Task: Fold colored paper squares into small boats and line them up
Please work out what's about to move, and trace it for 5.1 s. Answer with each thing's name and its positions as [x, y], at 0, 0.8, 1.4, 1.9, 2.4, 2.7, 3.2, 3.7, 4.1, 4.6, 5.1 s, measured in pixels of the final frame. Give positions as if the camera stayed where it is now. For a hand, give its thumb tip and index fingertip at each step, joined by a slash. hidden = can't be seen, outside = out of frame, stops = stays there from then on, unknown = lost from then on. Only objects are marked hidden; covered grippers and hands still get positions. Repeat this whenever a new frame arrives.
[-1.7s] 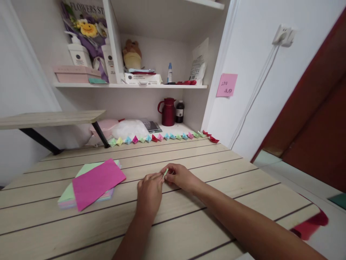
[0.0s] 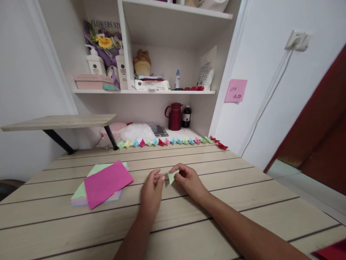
light green paper boat: [172, 177] [174, 174] [171, 177] [171, 177] [168, 175] [170, 175] [171, 177] [171, 173] [165, 171] [173, 176] [173, 178]
left hand: [163, 176]/[163, 172] [176, 181]/[176, 177] [172, 179]/[174, 179] [172, 175]/[174, 183] [170, 174]/[170, 182] [170, 174]/[168, 185] [172, 176]/[172, 183] [173, 177]/[172, 180] [165, 175]/[163, 173] [170, 178]/[172, 177] [169, 180]/[171, 177]
right hand: [176, 177]/[171, 175] [179, 176]/[178, 175] [177, 177]/[171, 175] [175, 178]/[172, 167] [170, 178]/[173, 179] [170, 182]/[177, 183] [172, 181]/[178, 185] [170, 181]/[175, 188] [176, 176]/[176, 163] [176, 175]/[176, 175] [178, 176]/[176, 178]

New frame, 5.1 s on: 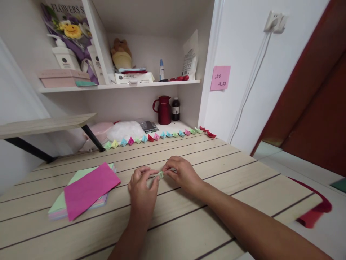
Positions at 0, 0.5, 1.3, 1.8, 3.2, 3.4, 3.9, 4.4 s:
light green paper boat: [161, 175] [160, 177] [162, 178] [162, 180] [161, 181] [160, 182] [160, 183] [161, 180]
left hand: [156, 177]/[158, 173] [158, 178]/[160, 177] [158, 181]/[160, 182] [158, 180]/[159, 182] [159, 177]/[158, 179] [159, 178]/[158, 179] [160, 178]/[158, 180] [157, 185]/[158, 178]
right hand: [165, 172]/[164, 174] [164, 175]/[164, 176] [166, 179]/[164, 179] [166, 178]/[162, 177] [168, 175]/[166, 175] [164, 178]/[161, 172] [163, 181]/[161, 178] [167, 177]/[163, 177]

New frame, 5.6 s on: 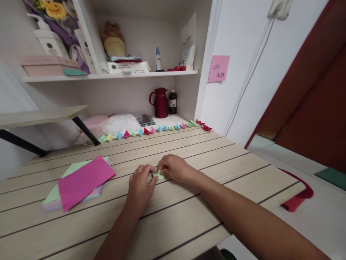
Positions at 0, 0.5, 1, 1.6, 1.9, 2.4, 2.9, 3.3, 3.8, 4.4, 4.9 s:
light green paper boat: [159, 175] [160, 176] [158, 172] [160, 175] [160, 174] [157, 168] [156, 168] stops
left hand: [154, 178]/[155, 174] [156, 179]/[156, 177] [155, 178]/[156, 173] [155, 179]/[157, 179] [157, 178]/[157, 179] [155, 172]/[153, 173] [153, 169]/[148, 171] [152, 168]/[149, 170] [152, 170]/[149, 172] [150, 169]/[147, 172] [150, 168]/[147, 171]
right hand: [162, 173]/[159, 173] [164, 172]/[160, 173] [163, 169]/[160, 169] [163, 174]/[161, 174] [163, 173]/[160, 172] [161, 169]/[159, 168] [160, 163]/[160, 165] [158, 174]/[158, 164] [159, 172]/[161, 169] [156, 170]/[163, 168] [156, 168]/[163, 164]

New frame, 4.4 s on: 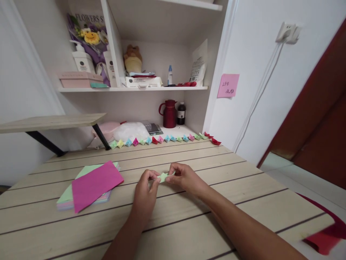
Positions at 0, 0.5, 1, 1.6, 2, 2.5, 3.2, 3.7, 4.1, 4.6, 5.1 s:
light green paper boat: [163, 177] [163, 176] [165, 176] [162, 176] [160, 174] [159, 171] [161, 173] [163, 173] [161, 175] [164, 178] [166, 168]
left hand: [159, 179]/[156, 181] [159, 178]/[156, 181] [158, 175]/[152, 175] [166, 179]/[164, 179] [162, 176]/[161, 178] [160, 175]/[158, 177] [162, 176]/[162, 178] [164, 176]/[162, 182] [163, 176]/[161, 178] [161, 175]/[165, 181] [153, 167]/[162, 169]
right hand: [165, 180]/[171, 179] [165, 179]/[172, 175] [167, 179]/[167, 163] [166, 178]/[164, 162] [165, 174]/[163, 160] [175, 157]/[172, 158] [161, 176]/[165, 178] [169, 161]/[168, 175] [163, 176]/[163, 162] [166, 175]/[166, 178] [170, 167]/[172, 171]

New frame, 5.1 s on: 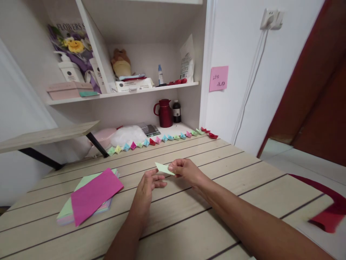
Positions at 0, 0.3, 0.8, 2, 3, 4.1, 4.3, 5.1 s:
light green paper boat: [164, 170] [161, 175] [158, 176] [159, 173] [164, 175] [163, 180] [163, 179] [167, 179]
left hand: [150, 170]/[160, 171] [169, 180]/[166, 181] [163, 177]/[167, 184] [155, 175]/[154, 174] [160, 180]/[156, 169] [161, 184]/[165, 180] [159, 186]/[162, 184] [160, 190]/[166, 186]
right hand: [167, 168]/[170, 172] [164, 171]/[168, 177] [164, 172]/[167, 178] [166, 163]/[163, 167] [170, 169]/[166, 167] [166, 172]/[162, 171] [170, 167]/[168, 168] [176, 175]/[172, 175]

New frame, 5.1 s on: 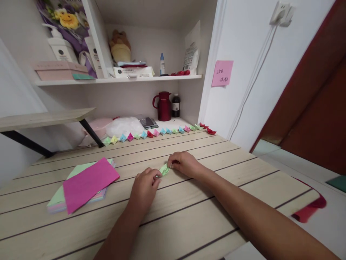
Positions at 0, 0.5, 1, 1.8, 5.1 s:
light green paper boat: [164, 170] [165, 172] [165, 169] [165, 173] [184, 140]
right hand: [173, 167]/[169, 167] [173, 168]/[169, 170] [175, 164]/[165, 162] [166, 174]/[164, 170] [192, 142]/[192, 146]

